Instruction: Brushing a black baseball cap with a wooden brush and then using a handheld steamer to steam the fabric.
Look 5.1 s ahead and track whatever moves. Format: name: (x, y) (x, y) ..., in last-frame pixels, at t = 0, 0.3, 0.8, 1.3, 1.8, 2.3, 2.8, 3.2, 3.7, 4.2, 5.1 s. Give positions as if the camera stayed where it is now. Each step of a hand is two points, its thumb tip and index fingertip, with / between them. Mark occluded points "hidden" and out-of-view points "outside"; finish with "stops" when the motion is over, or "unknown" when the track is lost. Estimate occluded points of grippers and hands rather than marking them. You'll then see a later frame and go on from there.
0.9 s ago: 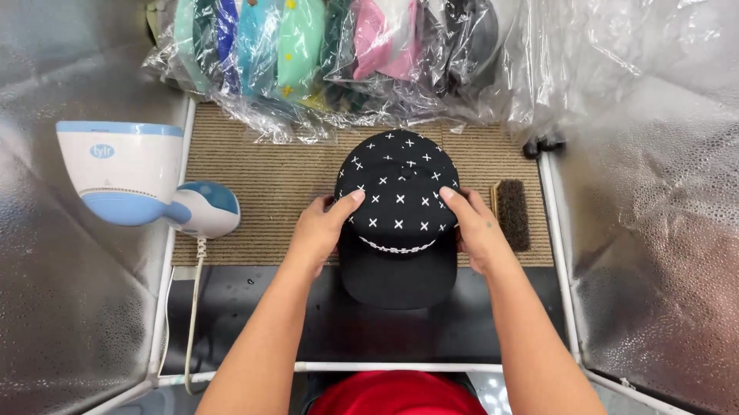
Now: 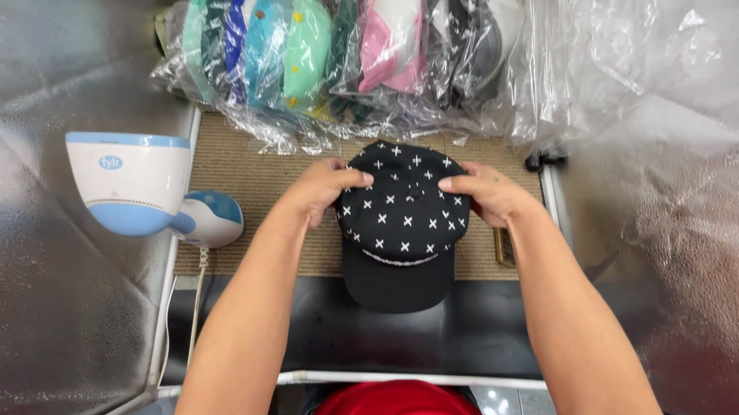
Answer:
black baseball cap with white crosses: (402, 224) (403, 225) (404, 226) (404, 228) (404, 214) (402, 195) (412, 306) (400, 325) (403, 305) (403, 308) (415, 325)
left hand: (373, 179)/(360, 174) (374, 185)/(363, 172) (378, 198)/(373, 168) (372, 216)/(341, 184) (368, 209)/(339, 179) (353, 147)/(333, 149) (350, 294)/(337, 243) (328, 272)/(331, 271) (329, 271)/(336, 269) (336, 259)/(345, 248) (404, 309)/(399, 276)
right hand: (432, 188)/(432, 175) (436, 192)/(439, 170) (434, 198)/(439, 174) (446, 220)/(464, 180) (455, 209)/(476, 174) (458, 161)/(464, 164) (464, 221)/(452, 208) (486, 247)/(440, 237) (459, 284)/(447, 253) (455, 275)/(435, 271) (435, 272)/(425, 271)

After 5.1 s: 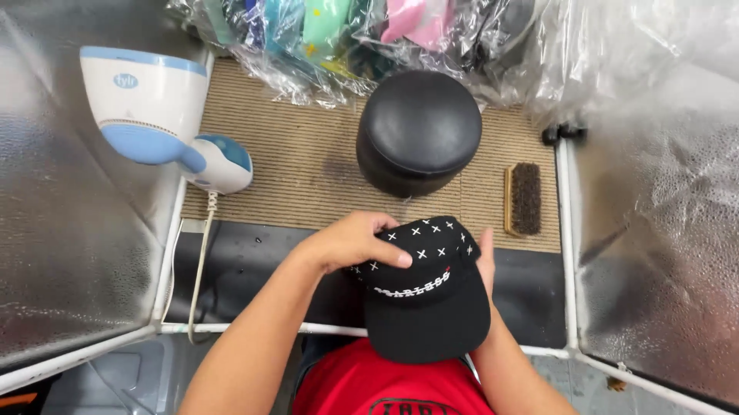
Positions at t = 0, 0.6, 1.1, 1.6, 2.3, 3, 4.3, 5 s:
black baseball cap with white crosses: (420, 286) (412, 281) (410, 271) (397, 263) (411, 253) (396, 274) (408, 260) (395, 259)
left hand: (413, 266)/(409, 237) (394, 209)/(389, 210) (386, 204)/(374, 182) (349, 245)/(361, 237) (358, 225)/(359, 210) (388, 225)/(384, 222) (362, 265)/(368, 254) (332, 236)/(335, 234)
right hand: (444, 238)/(434, 236) (463, 250)/(445, 237) (464, 261)/(449, 234) (375, 321)/(376, 298) (455, 224)/(456, 208) (442, 247)/(444, 234) (421, 202)/(416, 208) (445, 235)/(434, 224)

